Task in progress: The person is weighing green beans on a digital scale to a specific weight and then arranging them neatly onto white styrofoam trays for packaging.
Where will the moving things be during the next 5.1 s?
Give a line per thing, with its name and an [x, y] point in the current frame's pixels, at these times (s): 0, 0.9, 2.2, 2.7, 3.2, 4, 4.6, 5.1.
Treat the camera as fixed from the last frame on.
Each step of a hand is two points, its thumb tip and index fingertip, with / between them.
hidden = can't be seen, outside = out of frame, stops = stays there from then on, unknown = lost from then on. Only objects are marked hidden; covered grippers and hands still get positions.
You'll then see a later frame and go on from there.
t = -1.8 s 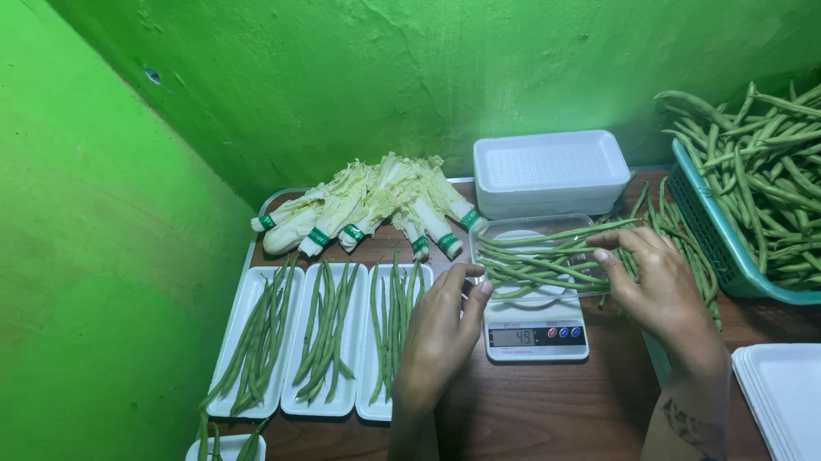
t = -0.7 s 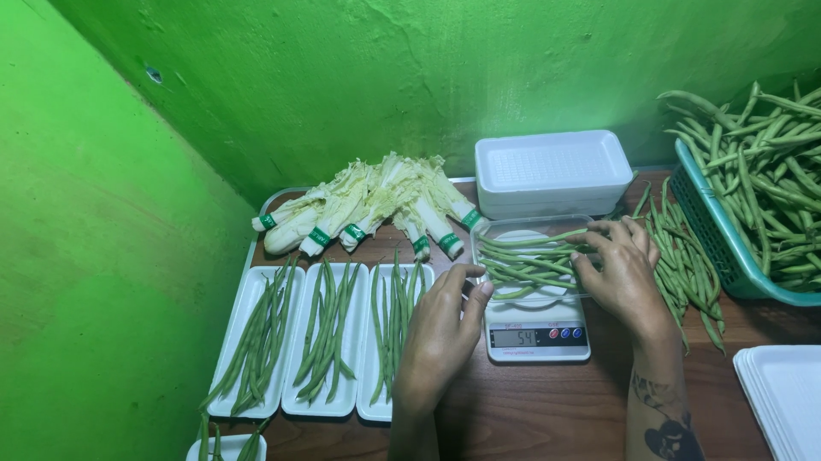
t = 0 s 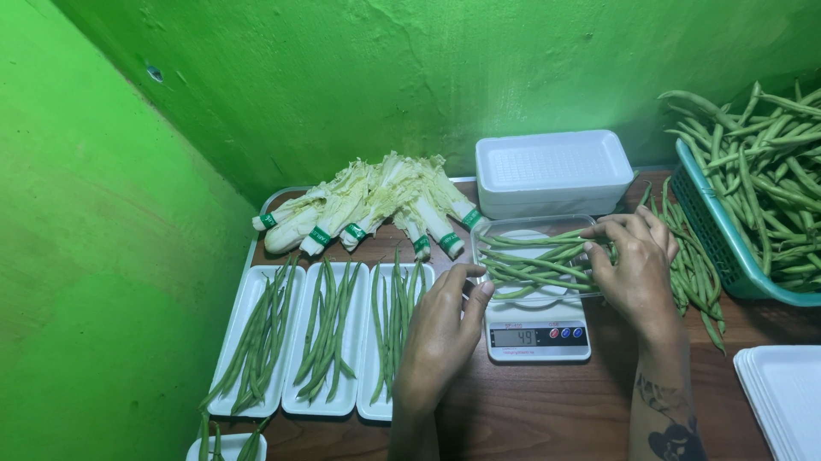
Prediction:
bunch of green beans: [536, 262] [537, 262] [544, 260] [526, 263] [532, 260] [549, 245] [542, 354] [517, 332]
white styrofoam tray: hidden hidden hidden hidden hidden [602, 423] [540, 349] [519, 331]
left hand: [487, 281]/[485, 273] [489, 280]/[485, 272] [527, 305]/[522, 292] outside/[625, 452] [629, 460]/[620, 454] [572, 369]/[579, 366] [502, 295]/[493, 274] [462, 281]/[458, 268]
right hand: [589, 248]/[586, 238] [573, 265]/[575, 260] [594, 241]/[591, 227] [543, 266]/[535, 236] [546, 280]/[530, 241] [568, 238]/[545, 245] [602, 330]/[521, 300] [551, 304]/[553, 262]

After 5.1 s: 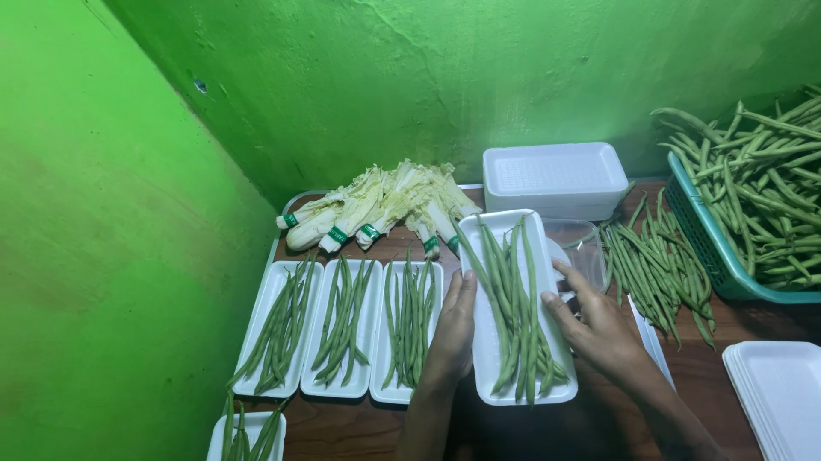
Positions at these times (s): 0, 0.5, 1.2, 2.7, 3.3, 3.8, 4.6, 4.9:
bunch of green beans: [516, 314] [411, 289] [317, 273] stops
white styrofoam tray: [516, 307] [411, 293] [314, 275] stops
green bean: hidden hidden hidden hidden [581, 266] [577, 254] [553, 272] [553, 272]
left hand: [467, 273]/[464, 264] [359, 280]/[347, 286] [275, 289]/[257, 301] [500, 259]/[499, 250] [539, 275]/[555, 274] [548, 293]/[549, 290] [518, 275]/[509, 268] [518, 276]/[512, 270]
right hand: [547, 295]/[551, 259] [471, 305]/[454, 302] [503, 256]/[486, 242] [768, 223]/[763, 212] [586, 244]/[577, 237] [582, 243]/[580, 220] [578, 239]/[575, 217] [717, 196]/[721, 153]

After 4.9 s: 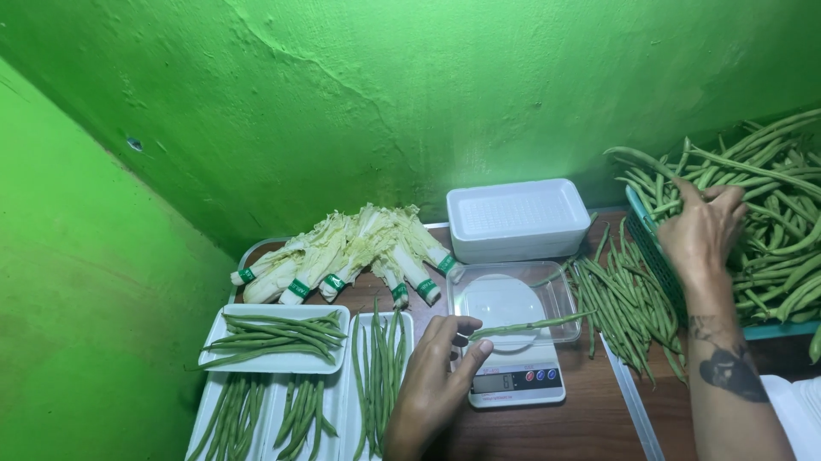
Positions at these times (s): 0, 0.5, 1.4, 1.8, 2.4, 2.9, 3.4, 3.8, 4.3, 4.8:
green bean: hidden hidden [558, 354] [510, 365] [516, 310] stops
green bean: hidden hidden hidden hidden hidden hidden hidden [559, 360] [511, 418] [563, 386]
left hand: [487, 339]/[482, 328] [492, 348]/[488, 337] [536, 370]/[547, 363] [527, 361]/[523, 348] [430, 325]/[427, 305] [441, 329]/[442, 308] [464, 331]/[468, 311] [506, 343]/[513, 317] [514, 344]/[521, 347] [560, 406]/[556, 399]

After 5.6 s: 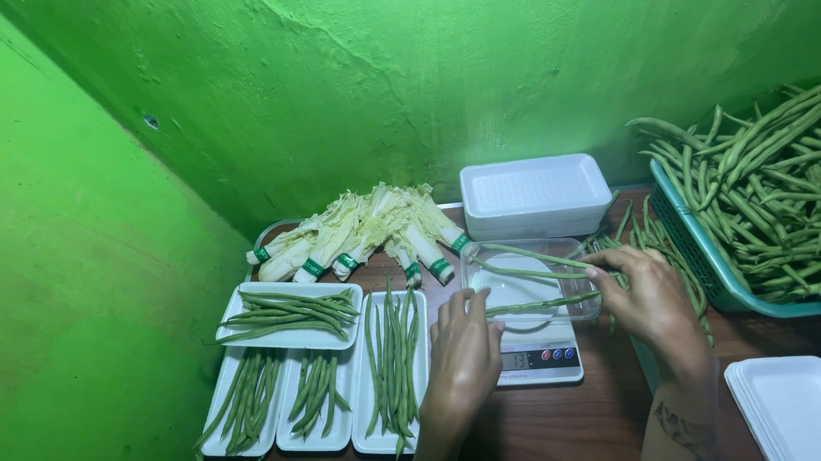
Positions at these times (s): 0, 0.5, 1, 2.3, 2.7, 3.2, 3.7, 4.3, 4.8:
green bean: [539, 256] [525, 277] [525, 277] [525, 277] [525, 277] [525, 277] hidden hidden hidden
green bean: hidden hidden [739, 232] [546, 324] [579, 263] [552, 256] [549, 268] [541, 273] [541, 273]
left hand: [500, 323]/[487, 289] [509, 331]/[498, 322] [562, 316]/[570, 305] [550, 315]/[581, 331] [513, 306]/[518, 307] [485, 301]/[487, 279] [490, 300]/[492, 279] [494, 317]/[481, 302] [500, 320]/[486, 303]
right hand: [591, 272]/[585, 264] [749, 237]/[752, 207] outside [580, 286]/[579, 279] [669, 247]/[684, 225] [609, 262]/[610, 252] [615, 279]/[614, 249] [675, 249]/[684, 234] [745, 252]/[786, 239]

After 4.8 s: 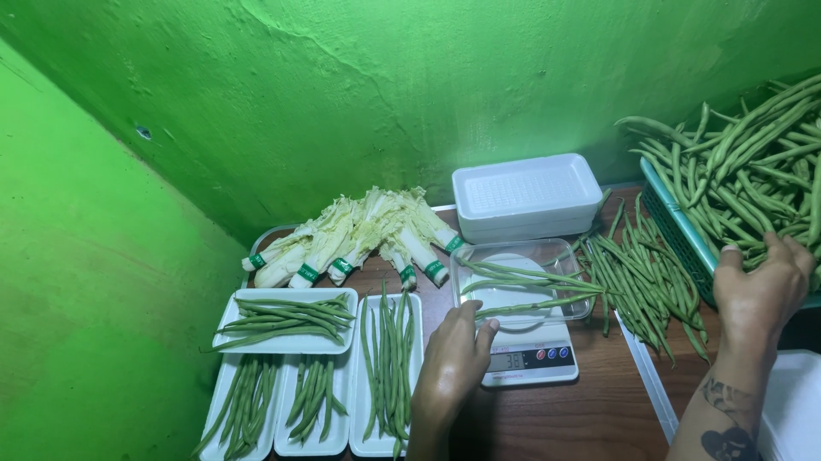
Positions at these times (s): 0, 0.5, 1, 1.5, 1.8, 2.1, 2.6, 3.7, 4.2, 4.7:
green bean: hidden [775, 250] [552, 319] [574, 305] [609, 305] [556, 295] [529, 280] stops
left hand: [493, 320]/[480, 304] [487, 305]/[482, 284] [553, 325]/[564, 330] [547, 347]/[557, 338] [534, 344]/[542, 340] [484, 302]/[492, 290] [475, 297]/[470, 268] [476, 292]/[489, 295] [480, 294]/[493, 296] [483, 296]/[495, 299]
right hand: [734, 247]/[775, 233] [781, 249]/[764, 243] [582, 317]/[573, 323] [625, 264]/[622, 261] [720, 229]/[732, 235] [629, 326]/[610, 310] [580, 298]/[580, 255] [665, 192]/[680, 174] [694, 164]/[727, 144] [736, 205]/[750, 197]

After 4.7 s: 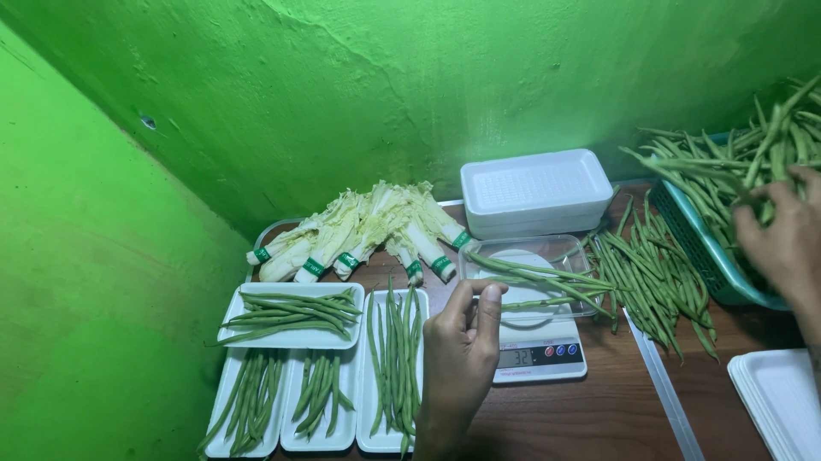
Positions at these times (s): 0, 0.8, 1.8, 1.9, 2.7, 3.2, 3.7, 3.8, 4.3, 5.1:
green bean: hidden hidden [515, 321] [555, 295] [531, 253] [545, 277] [545, 277] [545, 277] [545, 277] hidden
green bean: hidden [731, 197] [731, 197] [731, 197] [731, 197] [731, 197] [734, 200] [734, 199] [738, 183] [545, 289]
left hand: [495, 292]/[507, 295] [497, 296]/[508, 294] [534, 308]/[556, 300] [549, 320]/[564, 323] [464, 288]/[480, 285] [457, 284]/[475, 290] [470, 285]/[484, 296] [473, 285]/[488, 297] [496, 290]/[506, 282] [526, 301]/[540, 329]

